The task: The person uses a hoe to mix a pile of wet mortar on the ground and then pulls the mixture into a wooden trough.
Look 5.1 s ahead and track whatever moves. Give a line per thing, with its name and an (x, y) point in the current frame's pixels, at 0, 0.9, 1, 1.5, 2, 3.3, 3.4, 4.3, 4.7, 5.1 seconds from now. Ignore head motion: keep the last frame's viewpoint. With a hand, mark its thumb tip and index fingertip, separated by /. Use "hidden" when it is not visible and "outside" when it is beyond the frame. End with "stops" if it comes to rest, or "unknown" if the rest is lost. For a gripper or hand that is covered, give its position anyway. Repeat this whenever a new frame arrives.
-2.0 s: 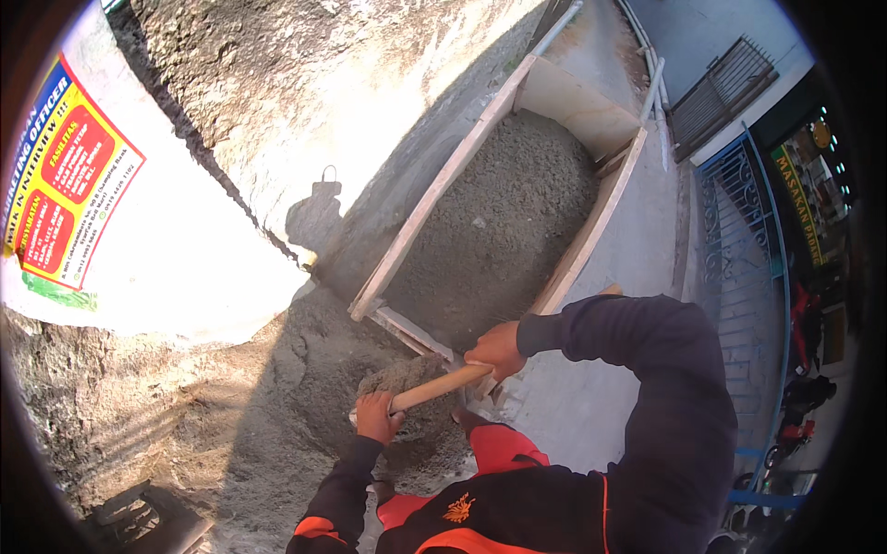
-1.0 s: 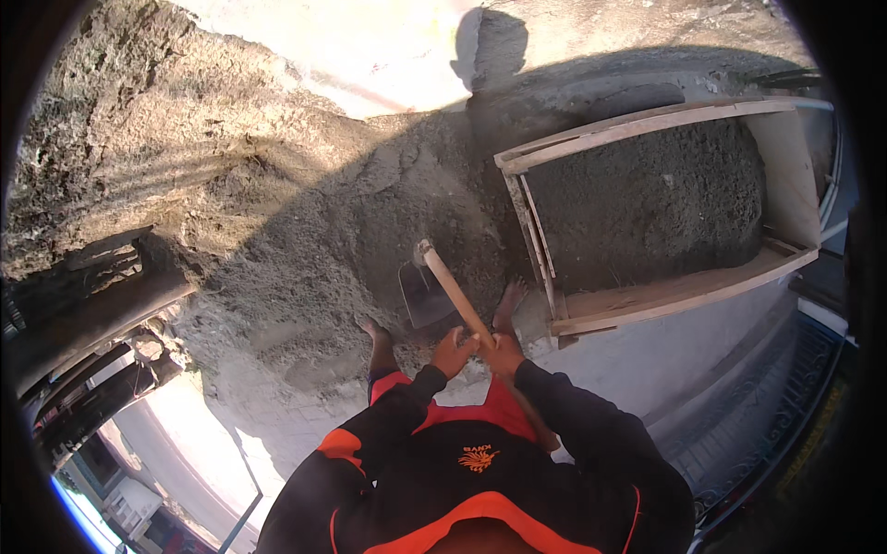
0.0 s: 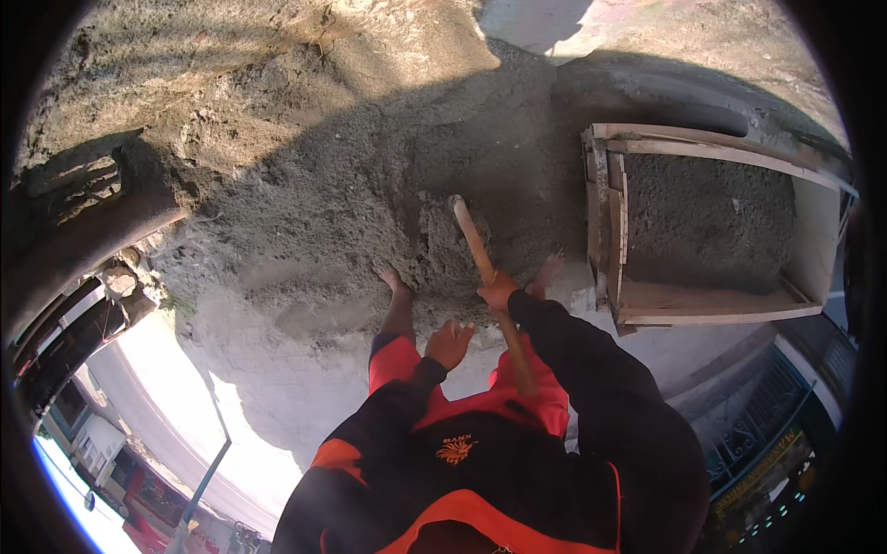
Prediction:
hoe with wooden handle: (484, 266) (729, 349) (680, 354) (545, 222) (542, 163) (466, 234) (470, 246) (801, 322) (625, 302) (541, 199)
left hand: (474, 329)/(461, 330) (715, 341)/(728, 331) (660, 333)/(674, 322) (547, 346)/(535, 339) (479, 267)/(476, 258) (467, 315)/(458, 319) (465, 317)/(459, 327) (784, 318)/(795, 306) (611, 305)/(622, 290) (543, 326)/(524, 314)
right hand: (480, 286)/(487, 286) (739, 387)/(746, 378) (690, 402)/(695, 387) (526, 255)/(531, 259) (506, 188)/(517, 196) (450, 247)/(458, 250) (459, 262)/(464, 265) (814, 352)/(820, 350) (652, 371)/(654, 354) (519, 223)/(524, 230)

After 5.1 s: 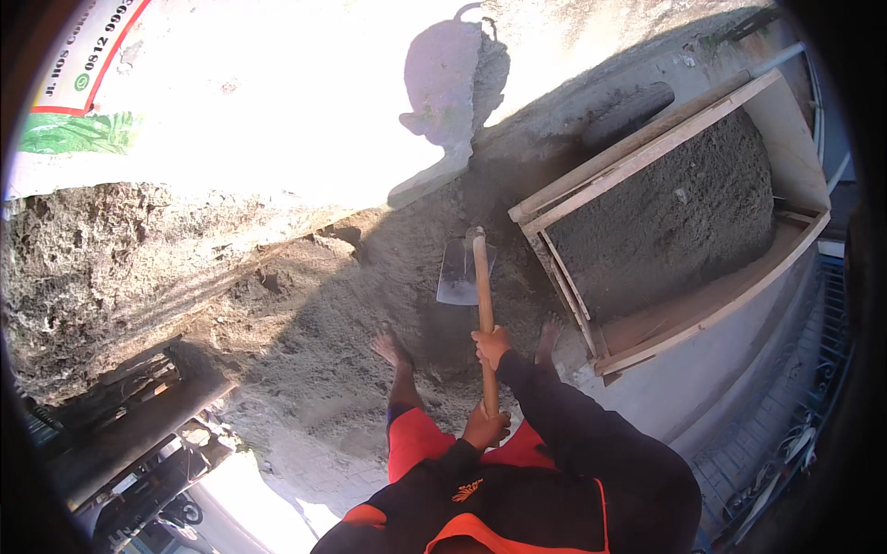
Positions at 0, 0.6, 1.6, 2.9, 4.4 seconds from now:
hoe with wooden handle: (485, 307) (492, 212) (455, 283) (447, 327) (433, 283)
left hand: (510, 412)/(499, 404) (443, 291)/(440, 284) (432, 378)/(424, 372) (416, 434)/(407, 429) (404, 375)/(396, 367)
right hand: (475, 333)/(483, 335) (472, 221)/(479, 226) (437, 308)/(451, 304) (421, 359)/(434, 354) (415, 304)/(428, 300)

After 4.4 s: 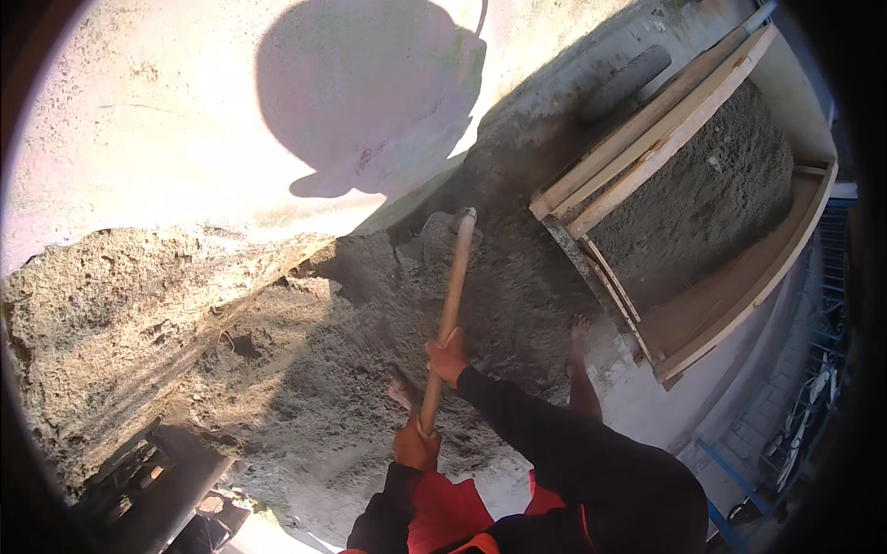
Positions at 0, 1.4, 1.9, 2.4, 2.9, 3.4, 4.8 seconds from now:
hoe with wooden handle: (449, 313) (526, 205) (499, 238) (511, 360) (638, 408) hidden (467, 358)
left hand: (437, 432)/(424, 424) (537, 296)/(530, 292) (515, 336)/(507, 332) (531, 450)/(524, 455) (530, 408)/(531, 384) (827, 253)/(832, 229) (471, 451)/(458, 446)
right hand: (431, 343)/(445, 334) (513, 233)/(522, 233) (493, 253)/(499, 268) (497, 388)/(504, 393) (681, 437)/(676, 423) unknown

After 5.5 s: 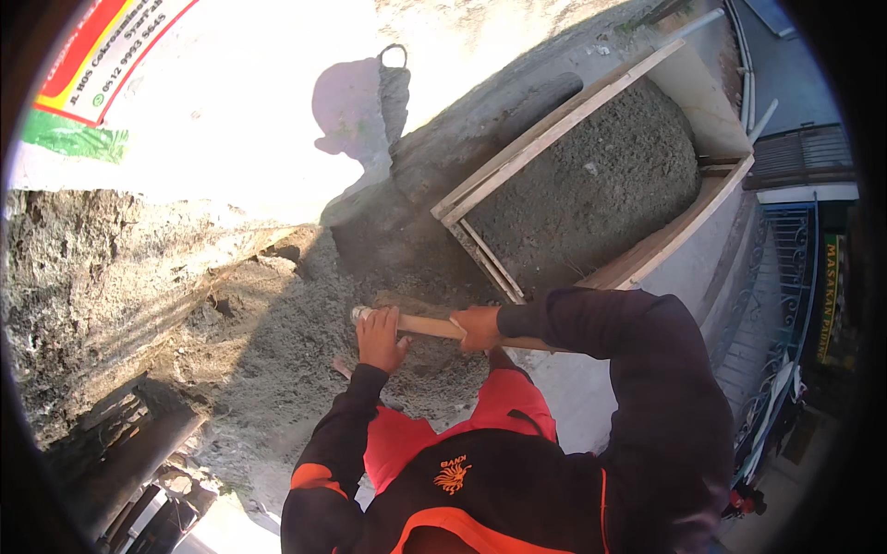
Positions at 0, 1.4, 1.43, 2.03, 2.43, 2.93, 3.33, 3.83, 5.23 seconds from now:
hoe with wooden handle: (446, 330) (427, 278) (423, 265) (441, 270) (427, 329) (475, 332) (715, 190) (523, 343) (428, 361)
left hand: (406, 339)/(395, 313) (463, 352)/(457, 351) (459, 344)/(451, 342) (466, 333)/(458, 331) (447, 391)/(446, 396) (422, 346)/(419, 324) (674, 220)/(674, 201) (503, 337)/(506, 318) (414, 377)/(398, 365)
right hand: (463, 343)/(462, 327) (420, 283)/(427, 295) (419, 271)/(425, 284) (437, 267)/(446, 277) (423, 343)/(433, 344) (519, 342)/(509, 327) (761, 184)/(762, 177) (568, 372)/(569, 358) (432, 372)/(442, 361)

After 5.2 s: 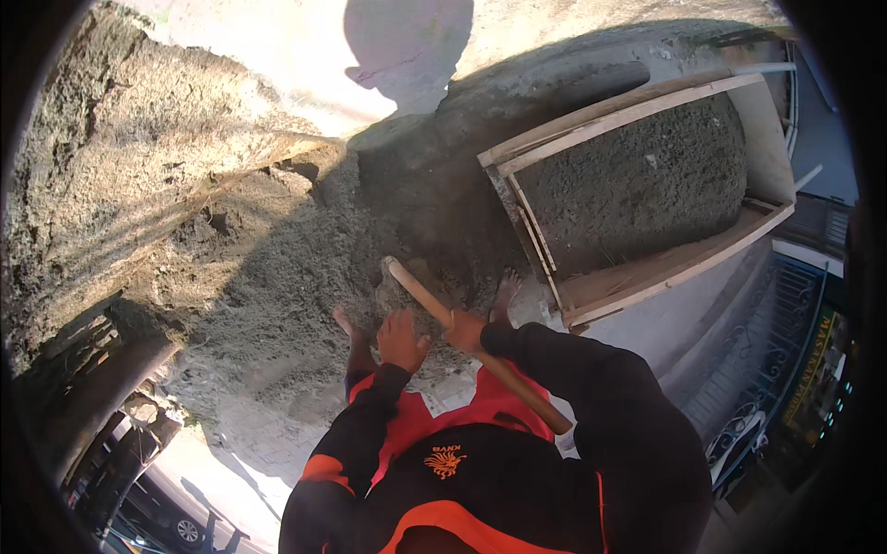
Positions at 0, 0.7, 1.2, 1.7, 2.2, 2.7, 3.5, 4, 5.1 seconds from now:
hoe with wooden handle: (446, 317) (783, 253) (522, 340) (484, 199) (487, 275) (461, 324) (777, 241) (523, 325) (427, 343)
left hand: (430, 333)/(416, 316) (756, 260)/(766, 246) (499, 341)/(500, 316) (506, 282)/(495, 280) (490, 349)/(481, 345) (457, 377)/(448, 385) (752, 252)/(762, 235) (528, 338)/(518, 314) (423, 385)/(411, 384)
right hand: (450, 330)/(461, 319) (805, 268)/(807, 263) (558, 383)/(562, 375) (477, 191)/(485, 202) (482, 268)/(487, 277) (448, 326)/(457, 328) (808, 249)/(811, 243) (557, 369)/(564, 364) (417, 348)/(424, 354)

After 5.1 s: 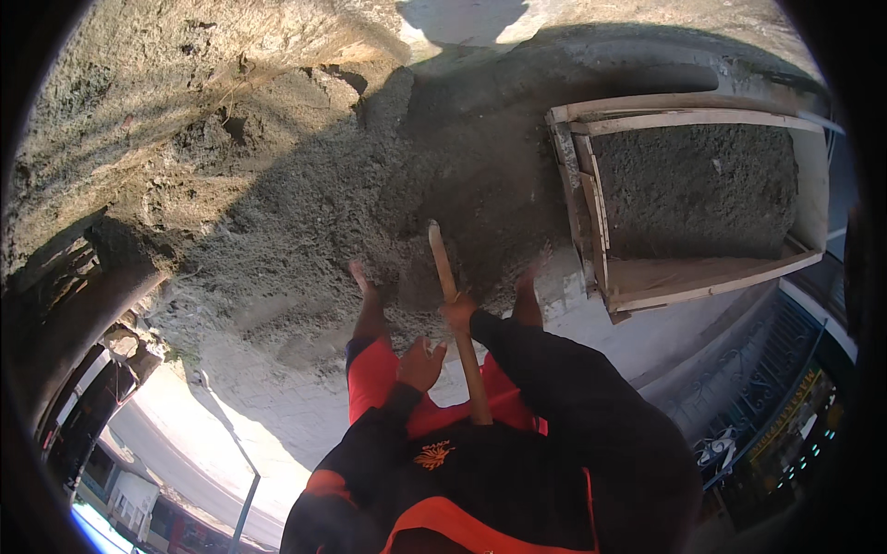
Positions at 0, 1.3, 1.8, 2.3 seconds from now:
hoe with wooden handle: (452, 302) (597, 256) (370, 389) (388, 389)
left hand: (448, 351)/(431, 347) (508, 397)/(502, 395) (400, 446)/(382, 444) (416, 440)/(400, 436)
right hand: (439, 305)/(446, 313) (618, 370)/(620, 370) (665, 373)/(665, 372) (633, 386)/(630, 382)

